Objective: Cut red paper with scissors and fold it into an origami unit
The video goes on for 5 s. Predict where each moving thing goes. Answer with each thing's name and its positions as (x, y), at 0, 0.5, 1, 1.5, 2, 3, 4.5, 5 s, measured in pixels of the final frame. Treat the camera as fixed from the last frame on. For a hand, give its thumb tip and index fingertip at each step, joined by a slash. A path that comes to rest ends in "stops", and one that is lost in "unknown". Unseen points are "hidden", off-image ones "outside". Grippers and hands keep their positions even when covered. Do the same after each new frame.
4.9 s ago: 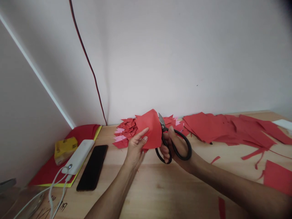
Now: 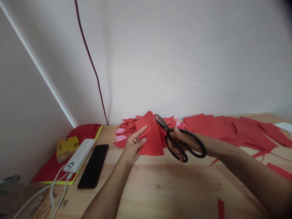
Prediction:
black-handled scissors: (175, 137) (175, 137) (175, 137) (175, 136) (172, 135) (170, 135) (207, 130) (206, 129)
red origami paper sheet: (150, 134) (150, 134) (149, 133) (152, 136) (151, 138) (151, 138) (158, 139) (158, 138)
left hand: (147, 139)/(145, 127) (146, 139)/(144, 126) (146, 139)/(144, 126) (149, 141)/(148, 129) (152, 143)/(151, 132) (151, 142)/(151, 132) (154, 145)/(153, 133) (154, 144)/(153, 133)
right hand: (173, 128)/(173, 151) (172, 130)/(174, 152) (172, 130)/(174, 152) (173, 127)/(175, 150) (169, 129)/(172, 151) (166, 127)/(169, 145) (197, 123)/(210, 128) (170, 139)/(173, 144)

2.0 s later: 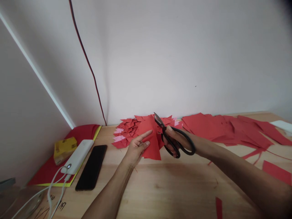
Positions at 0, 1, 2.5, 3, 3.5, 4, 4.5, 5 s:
black-handled scissors: (170, 134) (168, 134) (205, 129) (214, 137) stops
red origami paper sheet: (150, 137) (150, 137) (157, 139) (156, 138) (156, 139) (156, 138) (161, 138) (163, 140)
red paper square: hidden hidden hidden hidden hidden (169, 137) (178, 136) (201, 126)
left hand: (151, 143)/(150, 132) (150, 142)/(149, 132) (153, 144)/(152, 133) (153, 144)/(152, 132) (153, 145)/(152, 133) (152, 144)/(152, 132) (156, 147)/(156, 133) (156, 147)/(156, 135)
right hand: (167, 129)/(171, 150) (164, 127)/(168, 145) (195, 123)/(208, 127) (169, 139)/(171, 143) (169, 141)/(170, 145) (169, 141)/(170, 145) (174, 136)/(180, 137) unknown

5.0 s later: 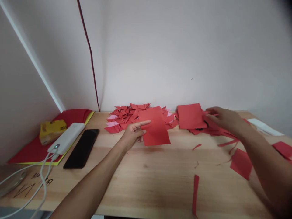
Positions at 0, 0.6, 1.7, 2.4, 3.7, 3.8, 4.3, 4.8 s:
red origami paper sheet: (155, 126) (159, 131) (162, 143) (162, 140) (159, 140) stops
left hand: (147, 132)/(149, 122) (153, 136)/(155, 125) (162, 161)/(159, 152) (159, 144)/(157, 150) (155, 147)/(161, 145) (156, 147)/(161, 144) (160, 150)/(161, 144) (160, 151)/(160, 146)

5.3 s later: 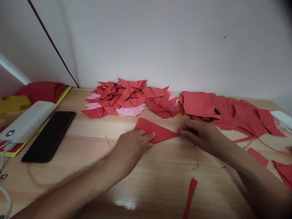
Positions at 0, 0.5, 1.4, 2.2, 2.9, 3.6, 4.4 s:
red origami paper sheet: (154, 131) (153, 131) (153, 131) (151, 129) (151, 131) (150, 131) (148, 133)
left hand: (151, 145)/(152, 137) (151, 145)/(153, 137) (152, 145)/(151, 138) (149, 148)/(150, 141) (149, 146)/(151, 137) (155, 160)/(156, 144) (140, 161)/(146, 150)
right hand: (181, 132)/(183, 135) (179, 131)/(181, 135) (179, 128)/(179, 132) (157, 168)/(153, 141) (166, 161)/(169, 135) stops

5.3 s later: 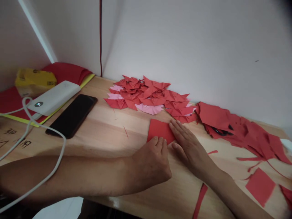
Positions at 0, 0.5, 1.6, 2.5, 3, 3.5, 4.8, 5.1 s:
left hand: (166, 158)/(167, 150) (166, 158)/(166, 153) (164, 161)/(162, 158) (166, 164)/(165, 160) (164, 165)/(162, 162) (164, 166)/(160, 164) (165, 162)/(167, 157) (167, 161)/(168, 157)
right hand: (171, 144)/(169, 124) (174, 153)/(175, 130) (184, 143)/(180, 135) (172, 147)/(178, 152) (180, 141)/(185, 145) (188, 135)/(193, 138) (174, 166)/(165, 145) (170, 162)/(163, 139)

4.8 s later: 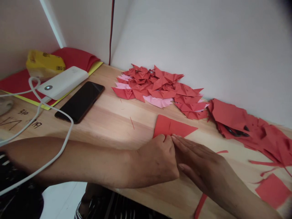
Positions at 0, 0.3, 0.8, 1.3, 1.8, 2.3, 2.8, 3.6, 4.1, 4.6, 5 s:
red origami paper sheet: (171, 127) (167, 125) (166, 129) (164, 131) (164, 124) (168, 125) stops
left hand: (171, 155)/(173, 151) (174, 154)/(175, 150) (169, 161)/(170, 156) (168, 161)/(169, 158) (171, 153)/(170, 147) (167, 153)/(167, 150) (165, 153)/(164, 153) (164, 154)/(162, 154) (168, 156)/(163, 153) (163, 153)/(163, 152) (163, 154)/(163, 152)
right hand: (180, 161)/(173, 138) (176, 156)/(171, 132) (177, 154)/(170, 134) (173, 141)/(171, 124) (173, 152)/(169, 128) (181, 145)/(184, 123) (182, 144)/(185, 124) (184, 145)/(182, 125) (177, 152)/(174, 129) (183, 142)/(186, 122) (183, 142)/(186, 122)

